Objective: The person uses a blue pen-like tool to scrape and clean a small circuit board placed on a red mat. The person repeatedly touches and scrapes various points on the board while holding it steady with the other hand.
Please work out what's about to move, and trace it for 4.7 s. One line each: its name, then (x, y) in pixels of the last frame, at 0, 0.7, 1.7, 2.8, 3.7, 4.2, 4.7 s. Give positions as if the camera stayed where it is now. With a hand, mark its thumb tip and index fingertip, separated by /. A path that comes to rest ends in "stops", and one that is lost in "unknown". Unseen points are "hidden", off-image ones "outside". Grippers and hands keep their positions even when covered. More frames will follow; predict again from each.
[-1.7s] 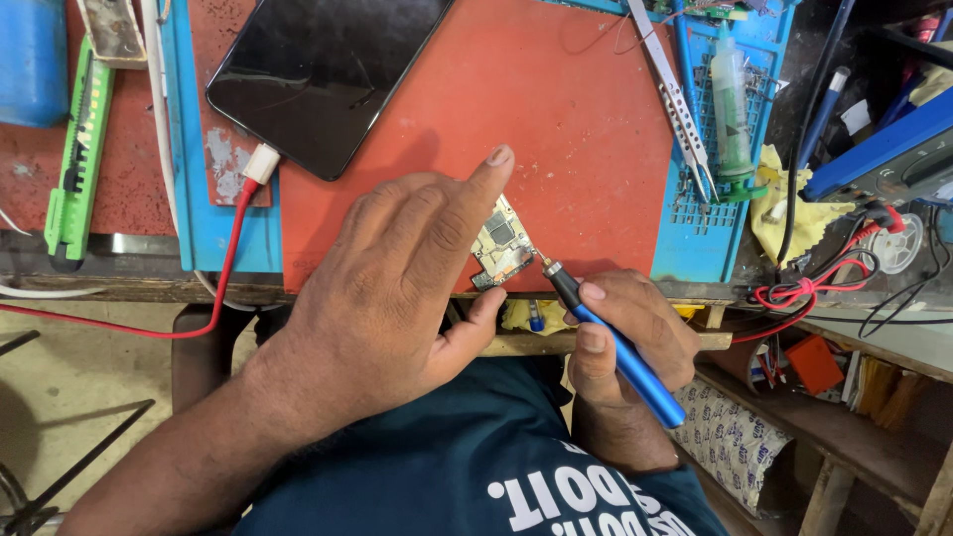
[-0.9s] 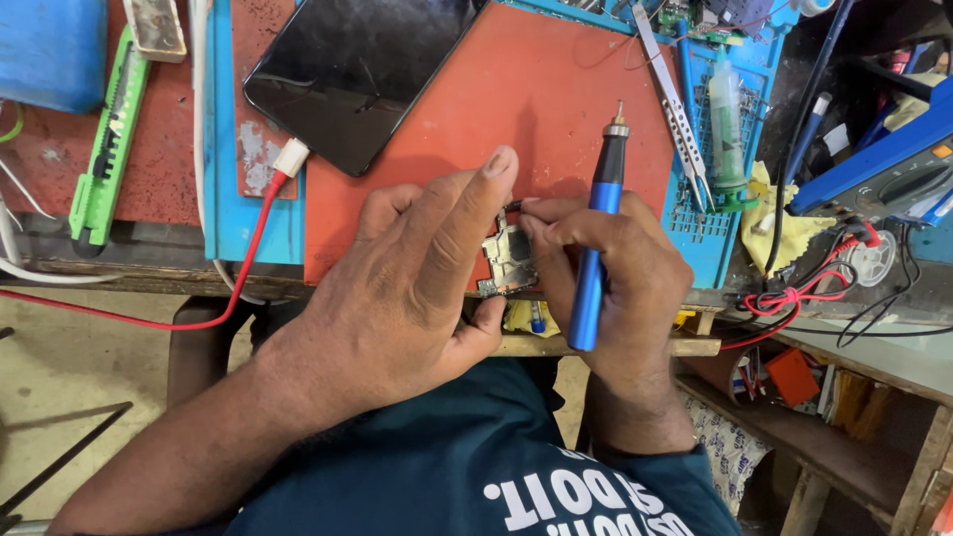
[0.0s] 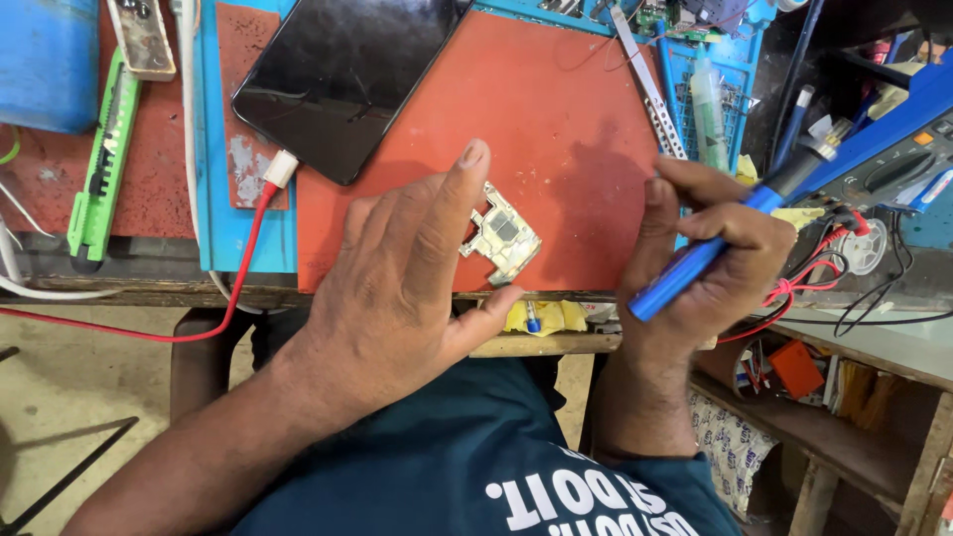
blue pen-like grinding tool: (733, 232) (764, 305) (593, 329) (638, 326) (579, 348) (622, 338) (673, 309)
small circuit board: (497, 235) (507, 236) (505, 222) (507, 236) (509, 231) (525, 231) (550, 229)
left hand: (516, 301)/(474, 150) (516, 283)/(491, 142) (495, 290)/(476, 150) (463, 277)/(490, 145) (522, 298)/(516, 145) (507, 291)/(529, 155) (529, 290)/(556, 158)
right hand: (658, 186)/(706, 222) (688, 261)/(741, 286) (549, 288)/(572, 264) (592, 291)/(616, 266) (537, 308)/(564, 287) (573, 318)/(607, 288) (631, 305)/(661, 269)

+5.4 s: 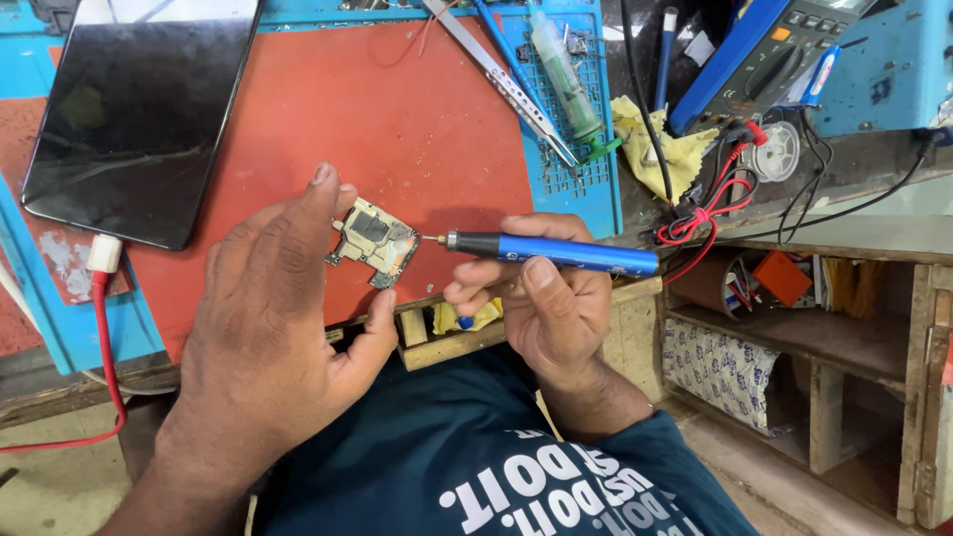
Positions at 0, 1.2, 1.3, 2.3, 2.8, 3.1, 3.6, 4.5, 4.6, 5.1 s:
blue pen-like grinding tool: (548, 252) (548, 252) (548, 255) (476, 326) (468, 323) (469, 324) (466, 327) stops
small circuit board: (372, 241) (373, 242) (373, 242) (342, 263) (329, 265) stops
left hand: (382, 300)/(322, 172) (384, 300)/(325, 174) (382, 301)/(323, 175) (371, 320)/(299, 194) (356, 315)/(286, 198) (353, 317)/(285, 196) (354, 319)/(284, 195) (364, 314)/(284, 194) (364, 314)/(283, 193) (369, 314)/(276, 193)
right hand: (542, 262)/(514, 224) (579, 266)/(517, 219) (577, 269)/(516, 221) (423, 300)/(434, 272) (417, 297)/(429, 271) (419, 297)/(428, 274) (416, 302)/(427, 276) stops

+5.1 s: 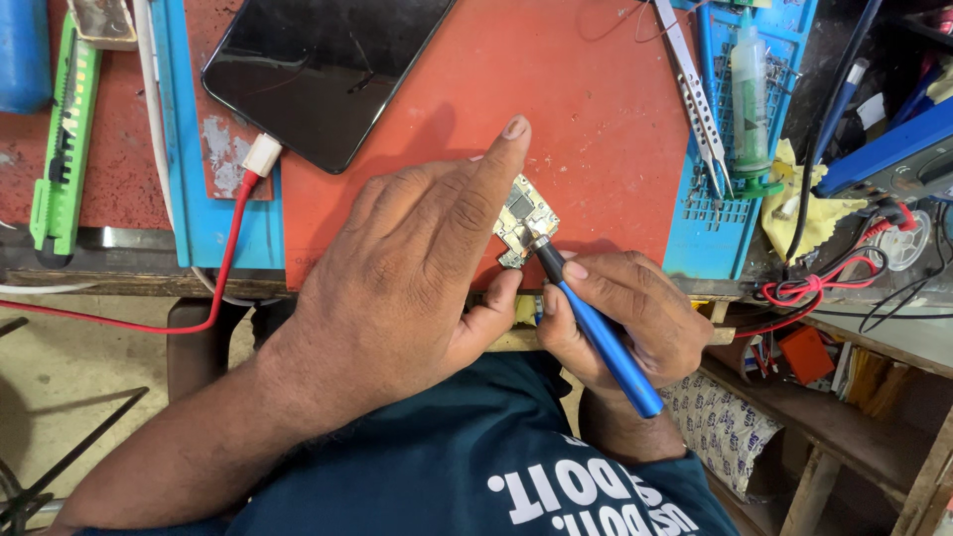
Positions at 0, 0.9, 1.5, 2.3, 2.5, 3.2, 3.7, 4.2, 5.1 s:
left hand: (511, 280)/(510, 130) (504, 267)/(519, 141) (508, 264)/(511, 142) (521, 295)/(524, 144) (514, 287)/(524, 140) (517, 287)/(510, 135) stops
right hand: (547, 279)/(574, 263) (556, 283)/(587, 271) (553, 278)/(581, 263) (547, 300)/(577, 278) (543, 301)/(571, 279) (541, 288)/(566, 273) stops

